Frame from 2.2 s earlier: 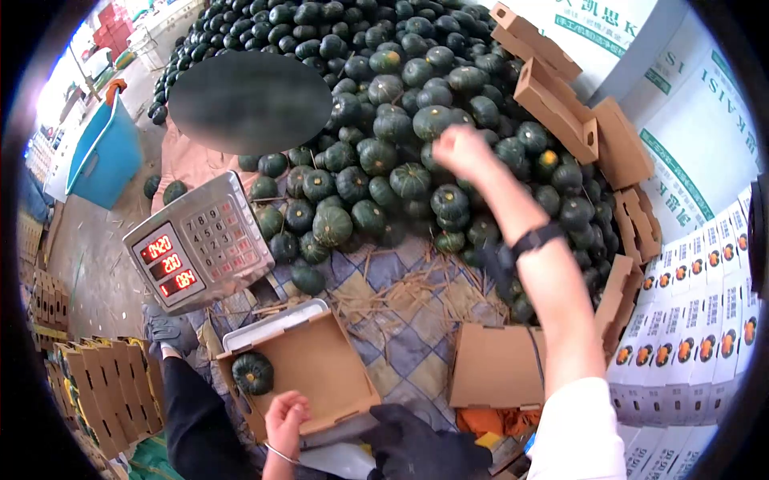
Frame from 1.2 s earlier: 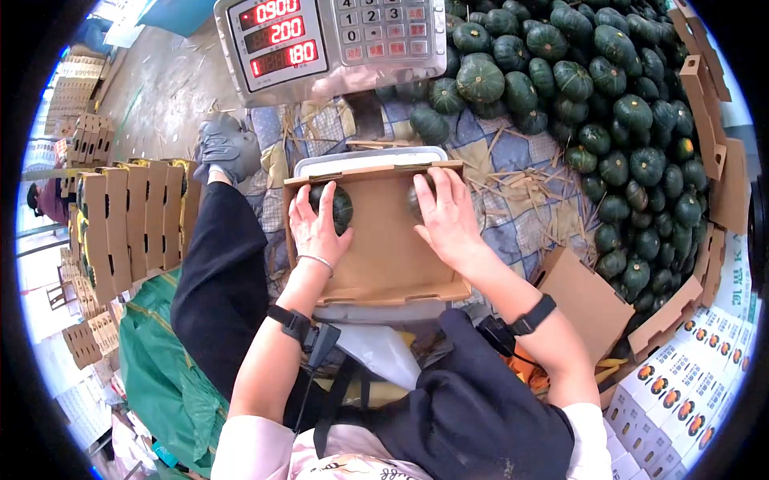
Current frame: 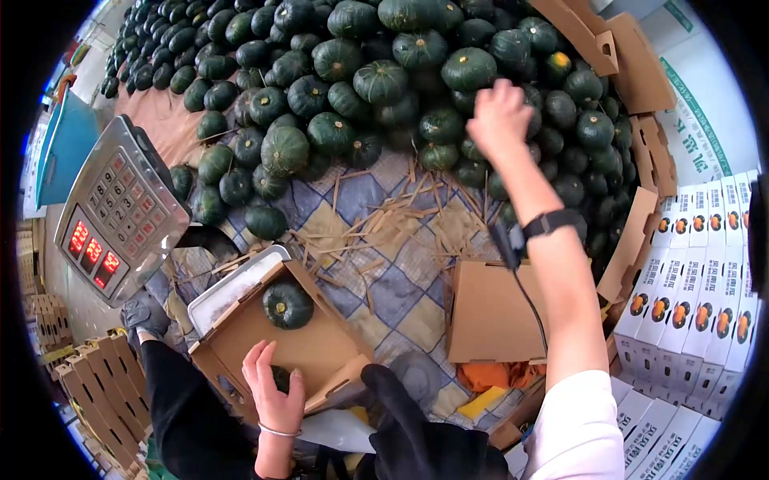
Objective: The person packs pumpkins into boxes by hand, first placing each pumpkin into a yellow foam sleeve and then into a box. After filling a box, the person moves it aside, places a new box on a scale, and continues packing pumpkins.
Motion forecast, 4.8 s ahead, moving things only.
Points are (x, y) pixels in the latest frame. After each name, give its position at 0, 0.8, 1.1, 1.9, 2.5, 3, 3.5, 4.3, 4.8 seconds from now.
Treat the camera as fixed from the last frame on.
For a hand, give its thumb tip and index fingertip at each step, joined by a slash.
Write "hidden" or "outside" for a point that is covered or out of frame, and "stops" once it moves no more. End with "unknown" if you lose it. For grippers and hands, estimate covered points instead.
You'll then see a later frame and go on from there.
dark green pumpkin: (276, 382) (272, 388) (272, 388) (282, 373) (257, 388) (264, 391) (255, 390) (262, 391) (261, 394)
small dark green pumpkin: (514, 114) (227, 362) (227, 355) stops
large green pumpkin: (469, 70) (469, 70) (469, 70) (450, 82) (268, 367) (275, 368) (267, 363) (270, 358) (270, 358)
left hand: (293, 379)/(274, 347) (215, 357)/(216, 352) (224, 356)/(200, 347) (303, 384)/(273, 353) (280, 408)/(262, 384) (278, 401)/(240, 379) (254, 397)/(217, 390) (243, 393)/(222, 383) (236, 392)/(217, 384)
right hand: (472, 127)/(483, 97) (316, 204)/(317, 179) (283, 159)/(260, 148) (437, 104)/(452, 74) (283, 377)/(249, 354) (290, 394)/(255, 365) (283, 394)/(242, 361) (475, 250)/(483, 226) (496, 126)/(521, 93)

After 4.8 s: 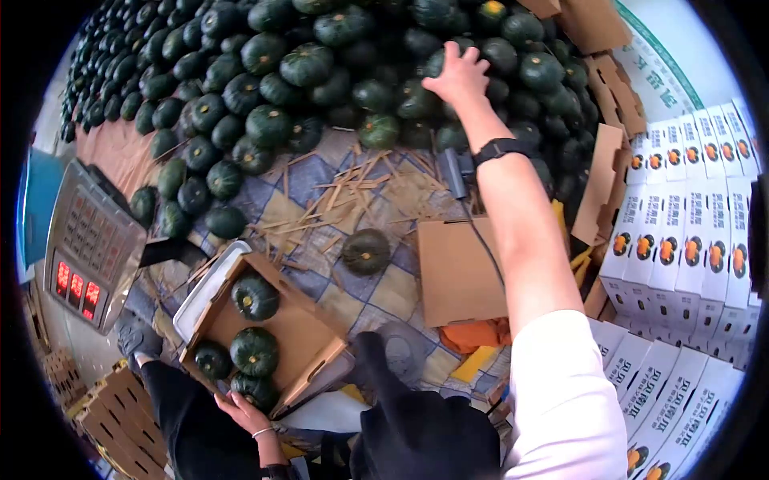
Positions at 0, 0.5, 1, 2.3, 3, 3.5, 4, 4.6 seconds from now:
white plastic sheet: (327, 412) (327, 412) (327, 412) outside hidden hidden hidden hidden
left hand: (231, 393)/(213, 389) (230, 392)/(215, 388) (264, 384)/(230, 366) outside (320, 472)/(315, 459) (333, 421)/(319, 400) outside outside
right hand: (431, 83)/(452, 46) (502, 94)/(518, 71) (295, 363)/(269, 351) outside (483, 431)/(488, 421) (482, 378)/(487, 375) outside outside

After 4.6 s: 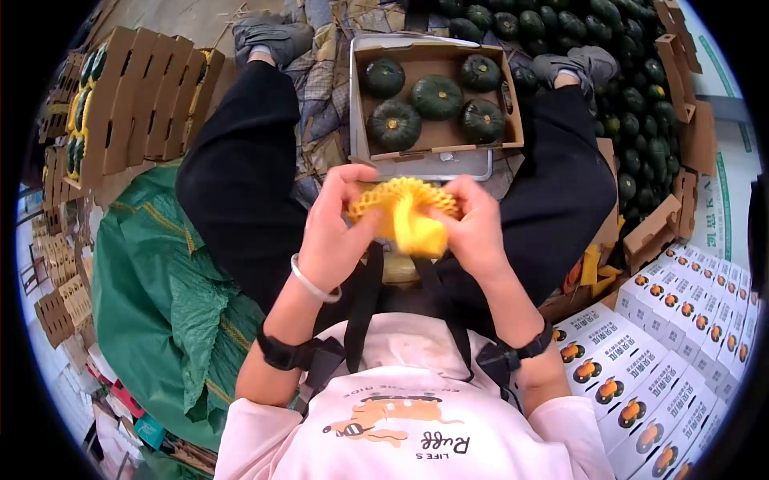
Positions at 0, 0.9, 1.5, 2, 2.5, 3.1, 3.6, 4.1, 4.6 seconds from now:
dark green pumpkin: (394, 125) (395, 143) (372, 250) (380, 212) (392, 122) (376, 124) stops
open cardboard box: (437, 102) (437, 102) (437, 102) (437, 102) (437, 102) (428, 115) stops
yellow foam sleeve: (406, 214) (396, 127) (363, 241) (372, 203) (381, 117) (372, 120) (379, 124) stops
yellow foam sleeve: (367, 196) (367, 196) (367, 196) (367, 196) (367, 196) (367, 196) (376, 216) (372, 251) (380, 216)
left hand: (375, 223)/(377, 181) (355, 138)/(362, 132) (338, 224)/(386, 214) (384, 242)/(333, 169) (362, 146)/(350, 125) (348, 142)/(351, 113) (365, 228)/(379, 191) (350, 189)/(372, 197) (365, 187)/(389, 148)
right hand: (426, 217)/(436, 206) (415, 111)/(428, 108) (422, 207)/(413, 170) (396, 263)/(391, 175) (388, 153)/(380, 101) (364, 154)/(357, 125) (390, 209)/(396, 193) (400, 236)/(394, 215) (420, 225)/(416, 189)

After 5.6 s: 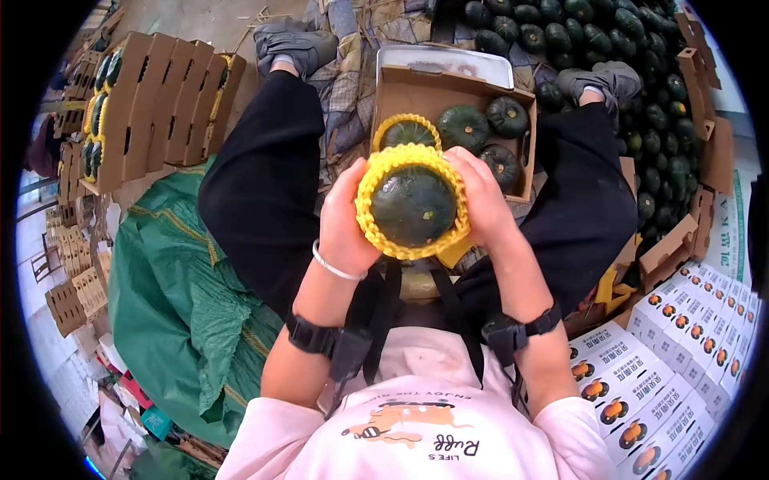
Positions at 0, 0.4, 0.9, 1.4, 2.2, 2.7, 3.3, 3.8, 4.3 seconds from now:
small dark green pumpkin: (412, 204) (415, 233) (423, 228) (414, 241) (418, 218) (433, 179) (395, 109) (397, 98) (397, 98)
yellow foam sleeve: (412, 202) (414, 231) (418, 226) (427, 230) (418, 218) (419, 181) (387, 110) (397, 98) (397, 98)
yellow foam sleeve: (455, 252) (455, 252) (455, 252) (455, 252) (455, 252) (455, 252) (455, 252) (444, 254) (435, 238)
left hand: (360, 157)/(402, 156) (405, 244)/(391, 192) (411, 249)/(387, 173) (364, 196)/(376, 173) (409, 238)/(400, 193) (390, 162)/(368, 140) (373, 124)/(372, 125) (361, 131)/(357, 122) (407, 133)/(378, 98)
right hand: (451, 149)/(442, 168) (416, 258)/(428, 182) (455, 226)/(429, 174) (426, 253)/(418, 196) (420, 262)/(458, 174) (427, 206)/(427, 152) (388, 125)/(383, 94) (445, 237)/(446, 232) (446, 235)/(437, 210)

